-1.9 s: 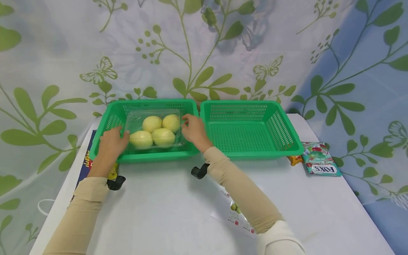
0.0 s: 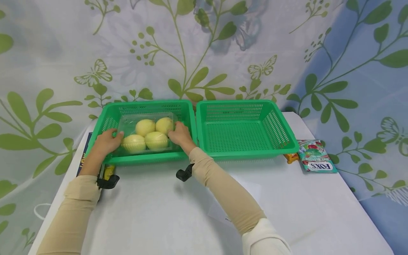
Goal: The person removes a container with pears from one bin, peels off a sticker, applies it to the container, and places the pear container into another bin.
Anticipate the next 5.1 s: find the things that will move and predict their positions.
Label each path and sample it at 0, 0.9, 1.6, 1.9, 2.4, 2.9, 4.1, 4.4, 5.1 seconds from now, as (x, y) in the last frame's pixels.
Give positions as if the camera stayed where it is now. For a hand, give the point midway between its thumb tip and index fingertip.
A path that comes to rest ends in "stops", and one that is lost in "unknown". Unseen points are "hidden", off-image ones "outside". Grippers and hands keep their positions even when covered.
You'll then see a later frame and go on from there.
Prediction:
clear plastic container of pears: (147, 134) (145, 129) (144, 124) (146, 125) (150, 126) (153, 129) (160, 141) (160, 142) (163, 153)
left hand: (120, 130) (113, 124) (109, 121) (110, 123) (114, 124) (116, 129) (121, 136) (120, 138) (120, 147)
right hand: (175, 126) (175, 120) (181, 113) (183, 116) (188, 113) (195, 114) (203, 125) (203, 126) (209, 135)

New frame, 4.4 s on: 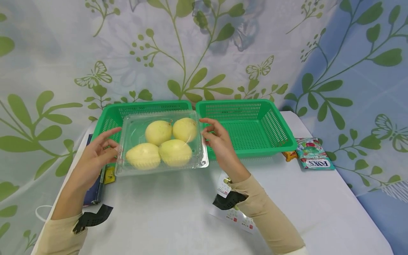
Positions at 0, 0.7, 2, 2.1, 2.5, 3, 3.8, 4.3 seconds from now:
clear plastic container of pears: (162, 142) (164, 152) (171, 173) (170, 174) (171, 179) (173, 189) (174, 195) (172, 197)
left hand: (122, 138) (122, 148) (128, 166) (129, 167) (129, 173) (132, 182) (134, 191) (136, 192)
right hand: (204, 125) (209, 134) (216, 153) (215, 154) (216, 157) (218, 168) (216, 175) (211, 179)

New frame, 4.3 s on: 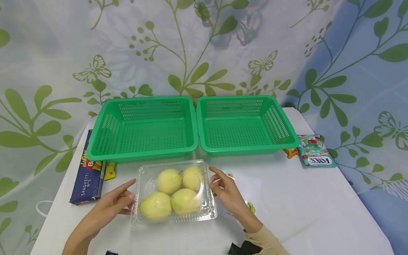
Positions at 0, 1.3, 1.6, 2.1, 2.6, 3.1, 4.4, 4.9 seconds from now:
clear plastic container of pears: (173, 193) (174, 184) stops
white pear label sticker: (226, 185) (226, 185) (226, 185) (226, 183) (227, 182) (226, 182) (226, 179) (224, 172)
right hand: (212, 176) (212, 173) (228, 171) (232, 171) (231, 177) (230, 177) (232, 175) (233, 165)

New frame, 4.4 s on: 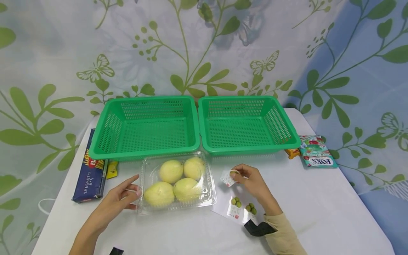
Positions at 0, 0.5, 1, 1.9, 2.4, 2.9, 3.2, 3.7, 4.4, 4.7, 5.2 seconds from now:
white pear label sticker: (228, 178) (227, 171) (220, 171) (188, 173) (176, 176) stops
left hand: (141, 185) (140, 185) (142, 183) (158, 183) (175, 191) (176, 190) (179, 189) (180, 189) (179, 192) (178, 192) (179, 185)
right hand: (234, 175) (234, 165) (221, 161) (188, 162) (179, 164) (178, 166) stops

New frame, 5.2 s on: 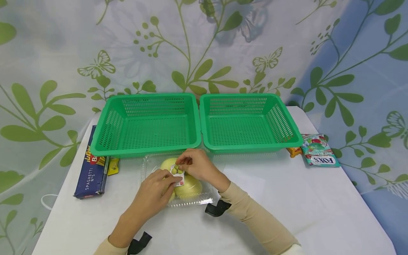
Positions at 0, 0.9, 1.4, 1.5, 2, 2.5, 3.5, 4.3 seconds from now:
left hand: (180, 183) (178, 175) (179, 174) (179, 174) (178, 174) (177, 175) (163, 179) (142, 171)
right hand: (180, 167) (180, 174) (181, 176) (181, 176) (182, 177) (183, 178) (187, 193) (215, 165)

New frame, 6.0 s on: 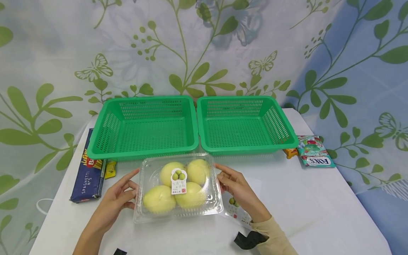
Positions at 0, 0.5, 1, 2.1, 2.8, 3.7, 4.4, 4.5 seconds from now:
clear plastic container of pears: (177, 187) (180, 188) (185, 184) (198, 165) (210, 150) (222, 134) (229, 122) (230, 122)
left hand: (140, 180) (139, 182) (141, 177) (152, 164) (165, 153) (180, 146) (192, 132) (192, 131)
right hand: (219, 170) (223, 173) (228, 167) (243, 149) (251, 134) (258, 121) (264, 108) (264, 108)

